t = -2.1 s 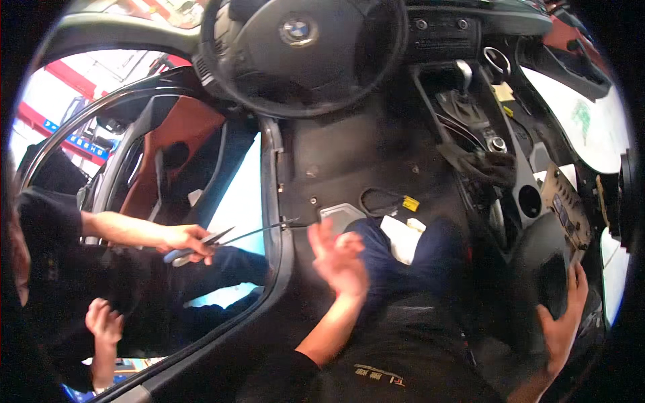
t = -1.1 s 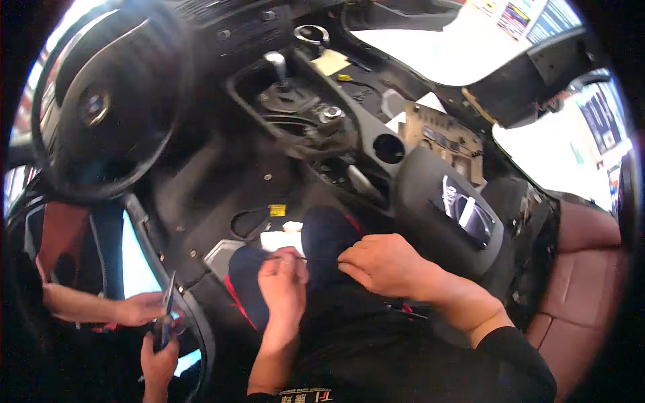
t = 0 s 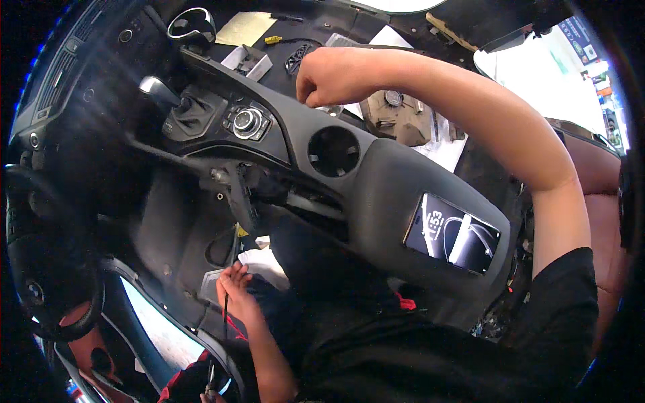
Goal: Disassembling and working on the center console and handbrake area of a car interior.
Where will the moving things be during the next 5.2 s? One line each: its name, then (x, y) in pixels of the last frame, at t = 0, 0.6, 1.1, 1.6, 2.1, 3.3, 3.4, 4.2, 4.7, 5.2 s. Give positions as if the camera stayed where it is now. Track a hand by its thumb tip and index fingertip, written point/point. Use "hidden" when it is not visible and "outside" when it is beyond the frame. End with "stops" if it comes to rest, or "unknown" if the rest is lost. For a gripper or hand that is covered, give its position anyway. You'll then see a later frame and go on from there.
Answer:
long black zip tie: (228, 294) (246, 257) (239, 243) (251, 251) (264, 234) (253, 233) (259, 241) (258, 242) (257, 243) (258, 248)
black leather handbrake boot: (242, 196) (244, 197) (238, 185) (244, 181) (243, 176) (237, 189) stops
left hand: (221, 274)/(229, 267) (263, 207)/(265, 202) (260, 197)/(260, 194) (288, 212)/(275, 201) (268, 206)/(259, 201) (249, 234)/(248, 214) (251, 235)/(248, 214) (262, 235)/(252, 212) stops
right hand: (313, 106)/(306, 104) (291, 168)/(282, 161) (284, 166)/(286, 158) (290, 177)/(291, 169) (287, 173)/(285, 164) (278, 222)/(267, 210) (281, 227)/(263, 221) (280, 232)/(272, 225) (279, 227)/(278, 217) (286, 226)/(280, 219)

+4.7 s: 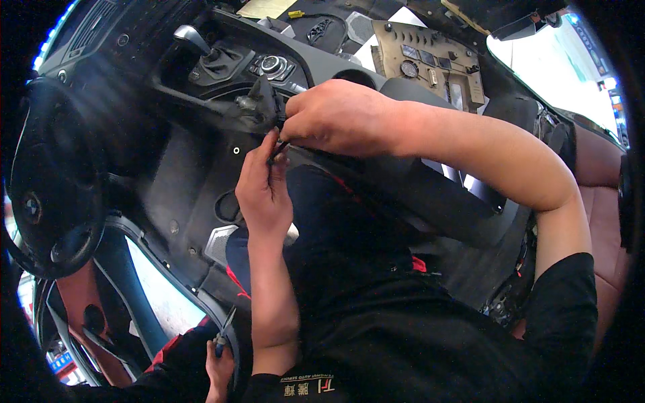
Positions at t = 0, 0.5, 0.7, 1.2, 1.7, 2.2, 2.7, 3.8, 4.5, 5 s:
long black zip tie: (278, 149) (279, 150) (280, 151) (278, 156) (285, 147) (301, 116) (315, 90) (327, 98) (313, 92) (296, 103)
left hand: (281, 155)/(274, 133) (284, 153)/(276, 130) (287, 154)/(278, 129) (287, 154)/(283, 137) (294, 141)/(288, 123) (288, 134)/(285, 123) (286, 133)/(291, 124) (283, 129)/(296, 119) (286, 132)/(294, 115) (299, 131)/(303, 119)
right hand: (301, 140)/(300, 134) (307, 140)/(302, 135) (308, 142)/(303, 137) (299, 155)/(282, 148) (303, 147)/(312, 129) (297, 137)/(313, 107) (361, 5)/(367, 22) (362, 71)/(384, 85) (365, 1)/(372, 23) (299, 28)/(296, 59)

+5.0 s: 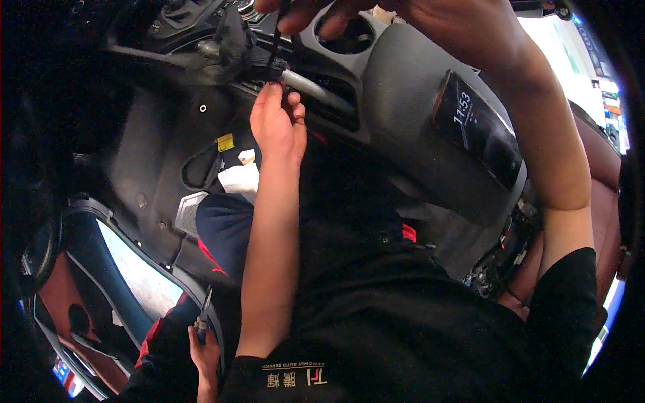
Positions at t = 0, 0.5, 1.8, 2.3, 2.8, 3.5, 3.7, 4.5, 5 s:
long black zip tie: (276, 42) (280, 44) hidden (302, 27) (307, 31) (292, 98) hidden hidden hidden
black leather handbrake boot: (236, 46) (237, 44) (236, 46) (239, 46) (243, 44) (242, 52) (241, 53) (236, 65) (238, 64)
left hand: (276, 82)/(281, 68) (274, 81)/(277, 80) (254, 84)/(264, 78) (262, 78)/(270, 74) (264, 79)/(273, 72) (265, 78)/(273, 78) (269, 80)/(273, 78) (283, 75)/(277, 72) (283, 75)/(281, 73)
right hand: outside outside outside/(328, 13) outside unknown

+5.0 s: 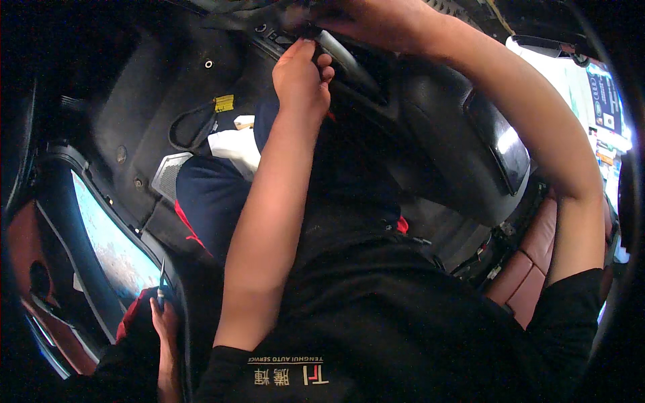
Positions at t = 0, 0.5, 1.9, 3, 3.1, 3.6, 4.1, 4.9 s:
long black zip tie: hidden (291, 69) (372, 76) (390, 1) outside (391, 10) outside (395, 10)
black leather handbrake boot: (282, 10) (273, 7) (268, 56) (292, 6) (299, 5) (291, 1) outside (290, 11)
left hand: (312, 41)/(309, 39) (297, 50)/(305, 59) (289, 43)/(294, 38) (280, 31)/(292, 24) (290, 42)/(298, 32) (324, 27)/(307, 22) (298, 35)/(290, 25) (286, 26)/(289, 20)
right hand: (336, 19)/(327, 10) (327, 30)/(308, 28) (352, 64)/(345, 51) (347, 15)/(336, 6) (348, 17)/(337, 7) (348, 23)/(336, 10) (349, 13)/(334, 0) (336, 21)/(323, 12)

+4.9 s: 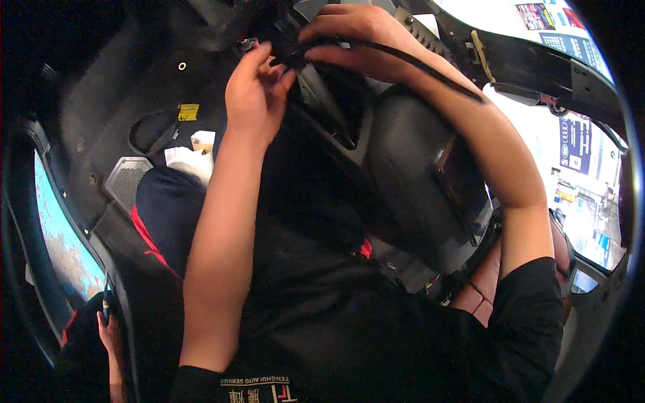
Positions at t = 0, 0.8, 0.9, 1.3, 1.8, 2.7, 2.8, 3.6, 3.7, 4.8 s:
long black zip tie: (388, 49) hidden hidden hidden (391, 43) (389, 35) (396, 30) (421, 24) (361, 42) (332, 43)
black leather handbrake boot: (277, 28) (268, 26) (269, 27) (263, 22) (271, 26) (282, 27) (278, 28) (278, 24) (281, 22) (284, 29)
left hand: (268, 44)/(273, 37) (304, 50)/(271, 52) (306, 48)/(275, 51) (296, 46)/(274, 47) (285, 65)/(277, 54) (268, 51)/(280, 46) (256, 39)/(286, 38) (282, 29)/(304, 33) (281, 28)/(306, 31) (293, 70)/(282, 64)
right hand: (323, 49)/(311, 37) (287, 26)/(294, 12) (289, 27)/(297, 12) (286, 24)/(296, 9) (324, 51)/(318, 39) (339, 48)/(327, 37) (340, 43)/(328, 35) (344, 46)/(336, 34) (341, 55)/(327, 44) (340, 51)/(330, 34)

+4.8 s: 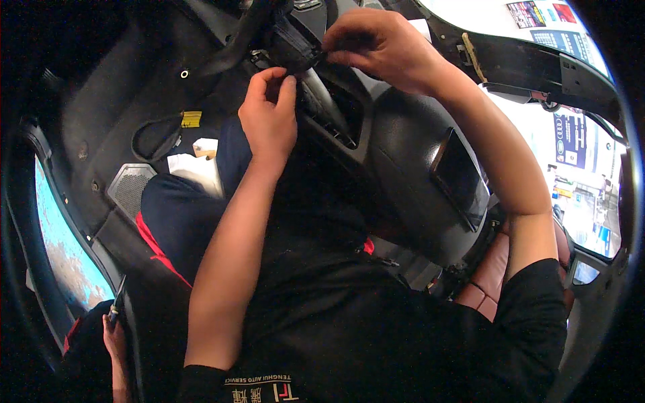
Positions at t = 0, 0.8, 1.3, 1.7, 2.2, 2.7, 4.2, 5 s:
long black zip tie: (328, 52) (283, 76) (290, 104) (393, 45) (397, 36) (407, 69) (326, 35) (400, 57)
black leather handbrake boot: (282, 40) (276, 42) (276, 40) (278, 39) (279, 39) (276, 38) (268, 45) (279, 40)
left hand: (291, 79)/(281, 74) (287, 82)/(281, 74) (290, 75)/(271, 57) (292, 73)/(270, 56) (285, 72)/(273, 60) (292, 63)/(277, 53) (289, 71)/(281, 70) (267, 44)/(278, 53)
right hand: (335, 60)/(325, 44) (324, 68)/(310, 59) (328, 58)/(313, 49) (339, 55)/(326, 46) (339, 55)/(331, 46) (345, 58)/(335, 52) (316, 46)/(308, 39) (323, 56)/(321, 46)

